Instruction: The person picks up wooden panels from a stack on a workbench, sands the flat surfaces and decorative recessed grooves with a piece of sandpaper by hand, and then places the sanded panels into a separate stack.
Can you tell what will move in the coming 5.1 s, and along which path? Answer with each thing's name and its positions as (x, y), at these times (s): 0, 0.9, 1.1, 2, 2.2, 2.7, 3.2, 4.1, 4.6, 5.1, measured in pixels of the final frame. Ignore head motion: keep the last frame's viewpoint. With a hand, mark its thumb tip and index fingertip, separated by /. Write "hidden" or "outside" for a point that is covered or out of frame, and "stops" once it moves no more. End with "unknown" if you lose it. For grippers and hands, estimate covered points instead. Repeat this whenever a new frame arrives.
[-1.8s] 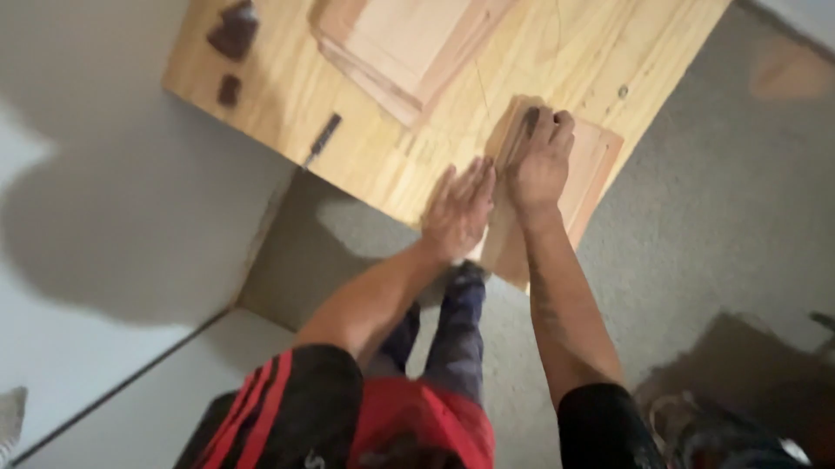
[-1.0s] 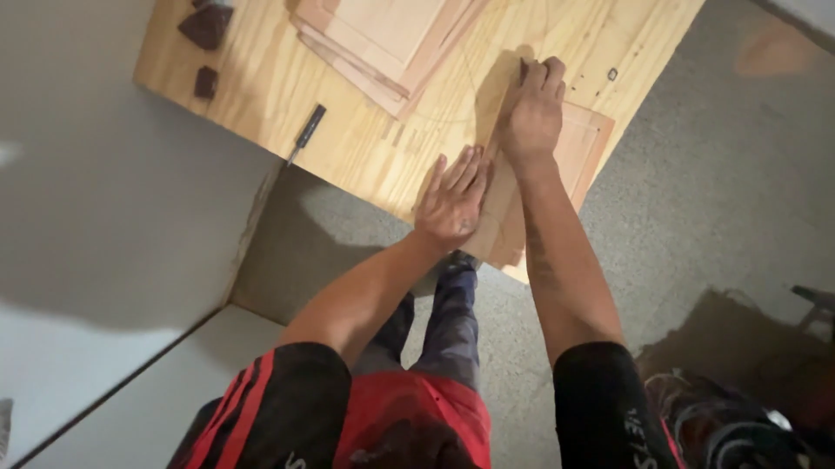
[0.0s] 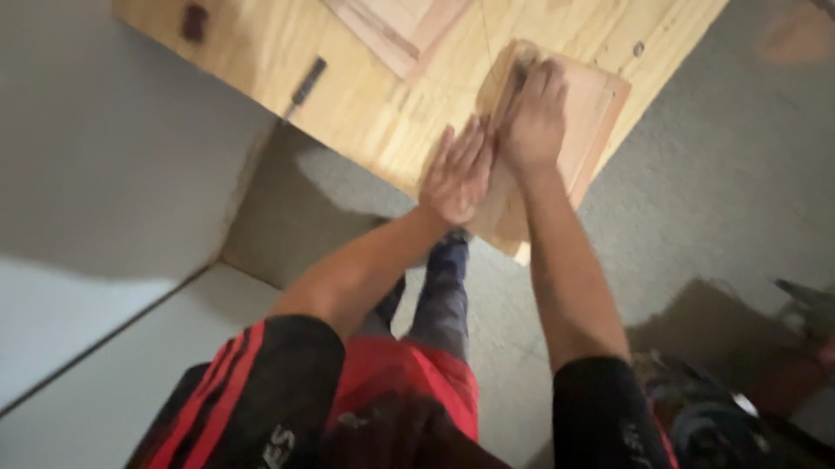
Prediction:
wooden panel with recessed groove: (541, 147) (556, 161) (569, 171) (585, 127) (604, 131) (597, 138) (601, 136) (611, 111) (620, 113) (604, 118)
dark brown sandpaper block: (527, 78) (504, 378) (536, 369) (576, 325) (586, 276) (659, 167) (628, 216) (654, 172) (706, 125) (658, 172)
left hand: (486, 166)/(493, 128) (510, 192)/(503, 161) (571, 280)/(590, 245) (633, 150)/(662, 117) (665, 146)/(677, 123) (640, 152)/(662, 123) (651, 147)/(662, 113) (663, 129)/(674, 105) (671, 130)/(679, 106) (659, 130)/(667, 105)
right hand: (508, 91)/(531, 61) (501, 380)/(501, 362) (528, 370)/(534, 345) (578, 337)/(587, 314) (599, 282)/(593, 262) (674, 165)/(675, 142) (646, 199)/(644, 176) (649, 176)/(670, 156) (689, 135)/(718, 118) (674, 170)/(664, 153)

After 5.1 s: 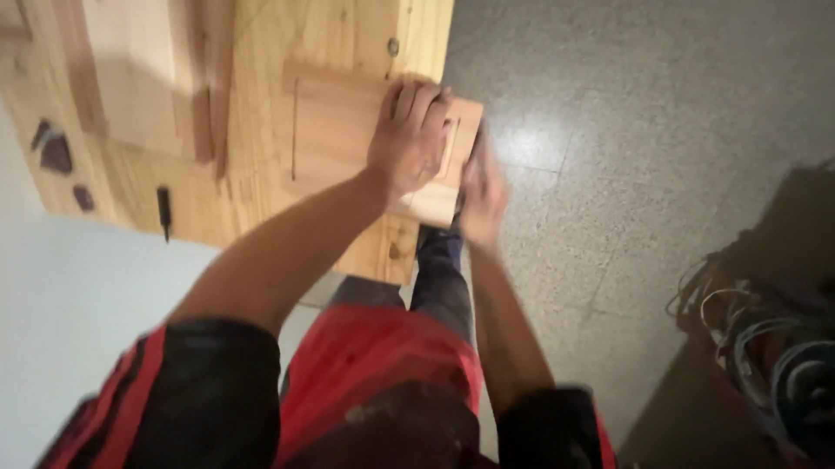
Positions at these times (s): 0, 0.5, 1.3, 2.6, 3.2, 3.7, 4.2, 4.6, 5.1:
wooden panel with recessed groove: (378, 145) (372, 140) (372, 146) (387, 139) (391, 151) (419, 156) (419, 164) (412, 164) (412, 154)
dark brown sandpaper block: (471, 167) (456, 212) (458, 216) (503, 150) (492, 207) (461, 253) (459, 213) (486, 123) (488, 102)
left hand: (450, 125)/(447, 94) (445, 121)/(441, 89) (416, 129)/(438, 95) (460, 156)/(477, 121) (471, 195)/(477, 156) (438, 119)/(424, 64) (432, 108)/(408, 133) (440, 123)/(437, 80) (438, 125)/(433, 65)
right hand: (472, 167)/(485, 136) (455, 205)/(469, 175) (453, 197)/(467, 171) (500, 128)/(502, 135) (508, 195)/(490, 174) (461, 250)/(467, 223) (465, 211)/(475, 186) (484, 124)/(501, 94) (489, 85)/(495, 50)

